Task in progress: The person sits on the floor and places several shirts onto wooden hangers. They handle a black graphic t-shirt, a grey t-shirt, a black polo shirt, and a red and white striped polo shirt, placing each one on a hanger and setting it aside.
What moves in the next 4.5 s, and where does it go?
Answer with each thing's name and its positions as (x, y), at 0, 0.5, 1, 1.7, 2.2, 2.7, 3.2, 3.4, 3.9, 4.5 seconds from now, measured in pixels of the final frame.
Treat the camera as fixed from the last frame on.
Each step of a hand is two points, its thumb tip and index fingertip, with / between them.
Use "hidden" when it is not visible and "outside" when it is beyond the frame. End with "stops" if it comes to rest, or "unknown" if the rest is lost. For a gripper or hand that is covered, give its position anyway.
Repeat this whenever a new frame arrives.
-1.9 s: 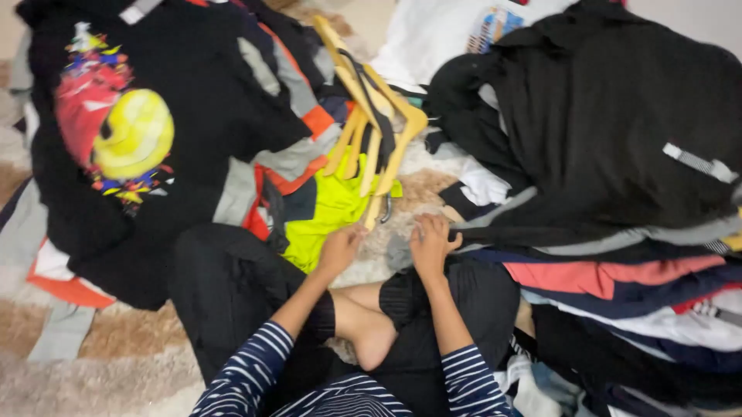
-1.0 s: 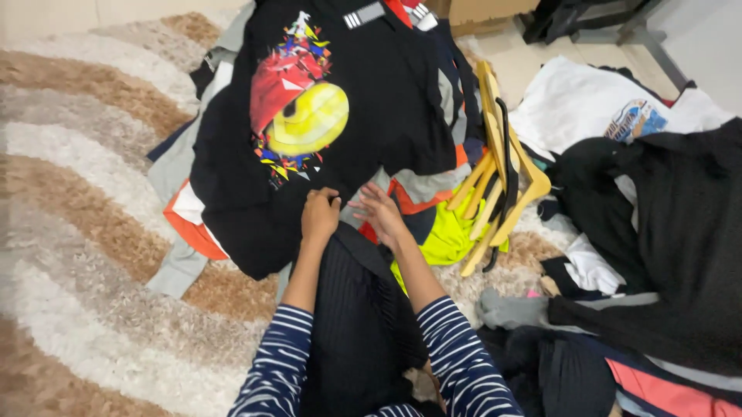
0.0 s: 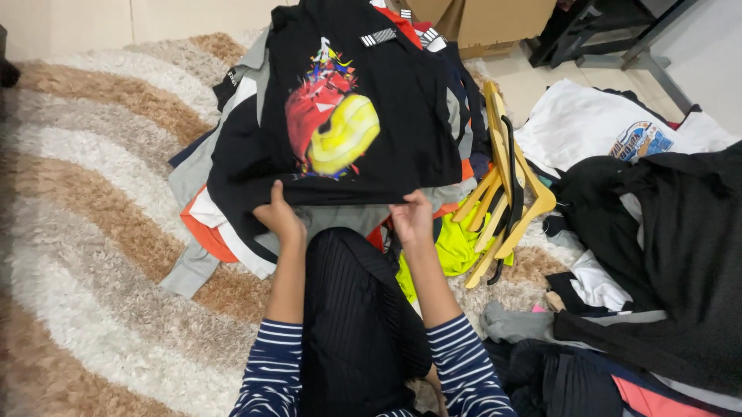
black t-shirt with smiley graphic: (342, 122) (376, 165) (387, 179) (440, 291) (497, 273) (436, 268) (444, 285) (416, 318) (381, 323) (385, 329)
left hand: (279, 181)/(267, 186) (311, 163)/(297, 156) (322, 143)/(316, 147) (328, 225)/(333, 221) (385, 191)/(377, 178) (339, 218)/(327, 195) (320, 203)/(319, 171) (283, 256)/(273, 232) (368, 232)/(353, 217) (369, 229)/(360, 229)
right hand: (404, 194)/(410, 185) (459, 198)/(441, 203) (462, 230)/(457, 226) (579, 301)/(565, 304) (636, 329)/(626, 328) (519, 324)/(540, 313) (548, 340)/(549, 321) (537, 416)/(518, 398) (400, 342)/(407, 294) (473, 264)/(474, 247)

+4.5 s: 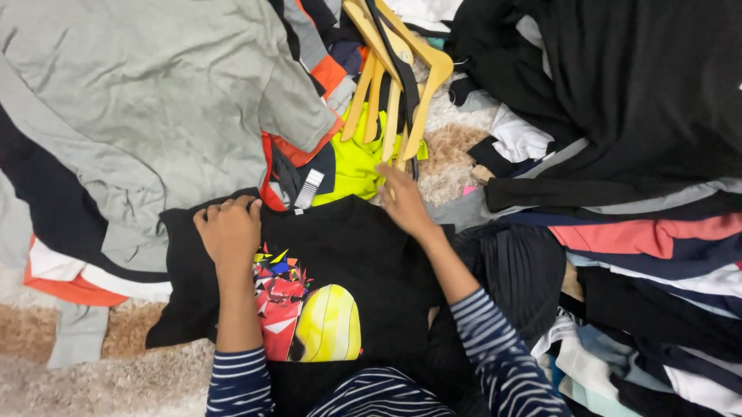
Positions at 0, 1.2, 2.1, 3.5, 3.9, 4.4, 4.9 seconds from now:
black plastic hanger: (408, 87) (413, 90) (305, 189) (376, 155) (359, 178) (363, 181) (361, 172)
left hand: (257, 200)/(252, 203) (260, 203)/(255, 205) (260, 196)/(242, 188) (242, 190)/(236, 188) (229, 171)/(224, 174) (225, 164)/(218, 167) (219, 160)/(212, 165)
right hand: (381, 188)/(375, 170) (399, 166)/(402, 155) (391, 249)/(388, 228) (420, 197)/(425, 191) (404, 206)/(409, 199) stops

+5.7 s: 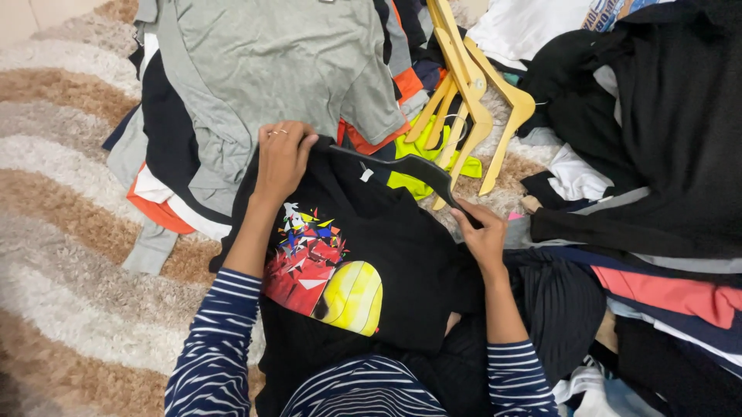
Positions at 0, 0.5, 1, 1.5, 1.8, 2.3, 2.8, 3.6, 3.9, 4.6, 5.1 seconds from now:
black t-shirt with smiley graphic: (350, 257) (351, 253) (350, 249) (351, 245) (356, 245) (360, 248) (365, 249) (365, 249) (364, 249) (366, 243) (371, 241)
black plastic hanger: (417, 168) (378, 165) (342, 142) (336, 142) (332, 140) (345, 150) (395, 159) (420, 150) (413, 158) (405, 129) (419, 145)
left hand: (319, 133)/(314, 137) (356, 143)/(354, 140) (323, 129)/(326, 126) (311, 129)/(314, 127) (302, 129)/(305, 125) (326, 139)/(326, 134) (376, 149)/(378, 144) (371, 147)/(357, 138) (385, 159)/(381, 151) (375, 127)/(371, 122) (364, 146)/(355, 140)
right hand: (450, 210)/(455, 201) (405, 203)/(412, 194) (382, 203)/(379, 195) (388, 196)/(394, 200) (421, 207)/(423, 197) (443, 200)/(440, 168) (416, 191)/(426, 182) (445, 181)/(458, 189) (435, 187)/(444, 185) (481, 193)/(478, 183) (492, 192)/(493, 193)

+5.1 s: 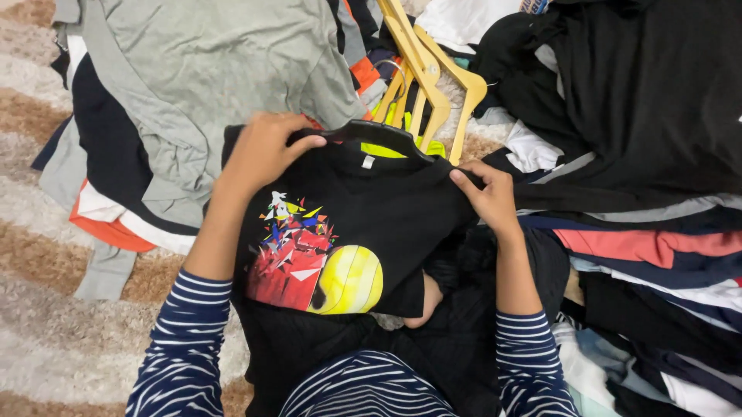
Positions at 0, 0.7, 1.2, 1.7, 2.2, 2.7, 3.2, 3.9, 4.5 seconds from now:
black plastic hanger: (377, 133) (380, 148) (376, 151) (361, 134) (356, 129) (354, 128) (359, 132) stops
left hand: (322, 140)/(312, 135) (331, 153)/(316, 147) (329, 156)/(315, 148) (311, 142)/(297, 138) (306, 135)/(294, 129) stops
right hand: (452, 172)/(453, 173) (346, 166)/(344, 165) (347, 179)/(352, 180) (367, 176)/(359, 146) (368, 185)/(358, 167) (376, 181)/(361, 177) (335, 183)/(344, 169) (335, 183)/(346, 163) (344, 177)/(346, 170)

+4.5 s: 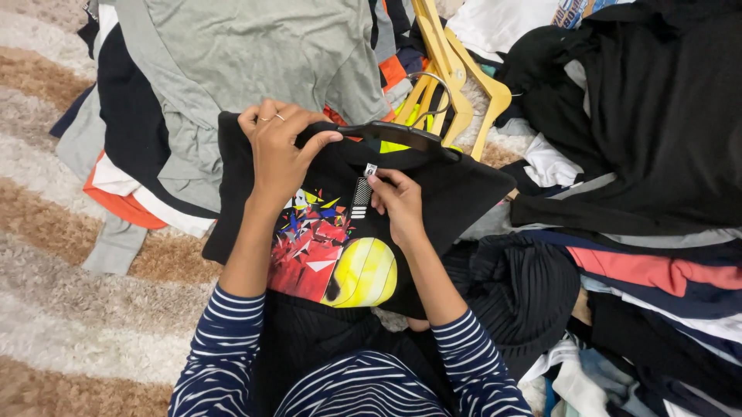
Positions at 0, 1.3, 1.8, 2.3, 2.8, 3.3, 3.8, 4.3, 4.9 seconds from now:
black t-shirt with smiley graphic: (354, 234) (354, 232) (355, 233) (356, 227) (362, 224) (455, 162) (516, 147) (672, 41) (664, 91)
black plastic hanger: (400, 133) (397, 131) (395, 133) (383, 127) (436, 103) (672, 92) outside outside outside
left hand: (344, 129)/(332, 121) (341, 128)/(327, 121) (340, 129)/(326, 122) (328, 126)/(313, 119) (350, 121)/(331, 87) (345, 196)/(335, 189) (429, 126)/(454, 81) (657, 12)/outside (600, 188)/(627, 169)
right hand: (371, 179)/(372, 171) (365, 186)/(372, 175) (363, 188)/(372, 173) (463, 158)/(488, 139) (505, 177)/(502, 177) (656, 196)/(647, 199) outside outside outside

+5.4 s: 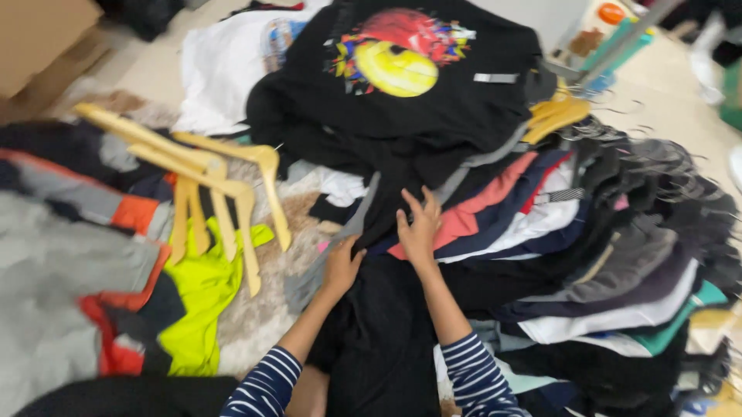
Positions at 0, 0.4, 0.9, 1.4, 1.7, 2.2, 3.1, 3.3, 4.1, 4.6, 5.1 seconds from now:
grey t-shirt: (46, 290) (46, 290) (46, 290) outside outside outside outside (57, 407) (185, 353) (207, 309) outside
left hand: (364, 250)/(362, 234) (264, 273)/(264, 265) (37, 378)/(24, 368) outside outside outside outside outside (12, 382)/(32, 378) (40, 344)/(57, 361) outside
right hand: (398, 212)/(401, 191) (291, 262)/(285, 245) (152, 335)/(139, 318) (94, 341)/(112, 305) (81, 331)/(91, 320) (116, 300)/(104, 294) (244, 273)/(243, 273) (289, 230)/(282, 236) (378, 208)/(377, 210) (399, 211)/(394, 208) (312, 250)/(311, 255)

